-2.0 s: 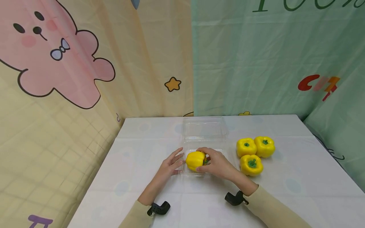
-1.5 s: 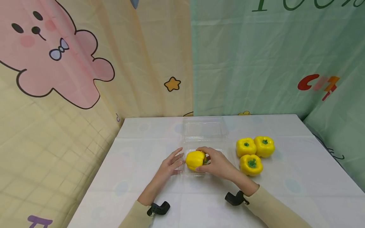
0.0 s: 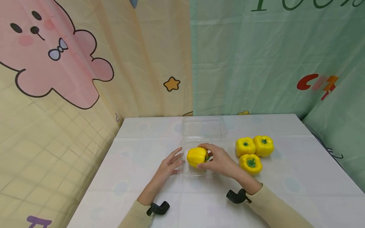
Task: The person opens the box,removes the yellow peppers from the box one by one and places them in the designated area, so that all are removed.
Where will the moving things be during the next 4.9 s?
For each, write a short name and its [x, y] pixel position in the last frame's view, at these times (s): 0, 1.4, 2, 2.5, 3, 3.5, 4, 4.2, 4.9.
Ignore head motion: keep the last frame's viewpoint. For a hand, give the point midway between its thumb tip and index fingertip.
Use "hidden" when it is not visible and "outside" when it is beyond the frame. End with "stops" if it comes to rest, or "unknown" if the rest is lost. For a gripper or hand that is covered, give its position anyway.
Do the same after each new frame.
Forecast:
yellow bell pepper: [197, 157] [202, 150] [205, 147] [208, 145] [212, 143] [216, 141] [221, 140] [223, 139] [230, 139]
right hand: [196, 157] [201, 151] [204, 147] [207, 145] [211, 142] [215, 141] [220, 140] [222, 139] [230, 138]

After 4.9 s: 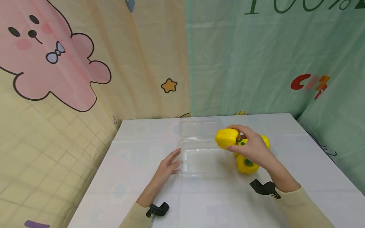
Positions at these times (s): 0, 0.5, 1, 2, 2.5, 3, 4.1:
yellow bell pepper: [228, 139] [233, 137] [242, 136] [260, 141] [267, 146] [272, 149] [272, 159]
right hand: [227, 137] [233, 136] [242, 135] [259, 138] [267, 145] [271, 148] [270, 159]

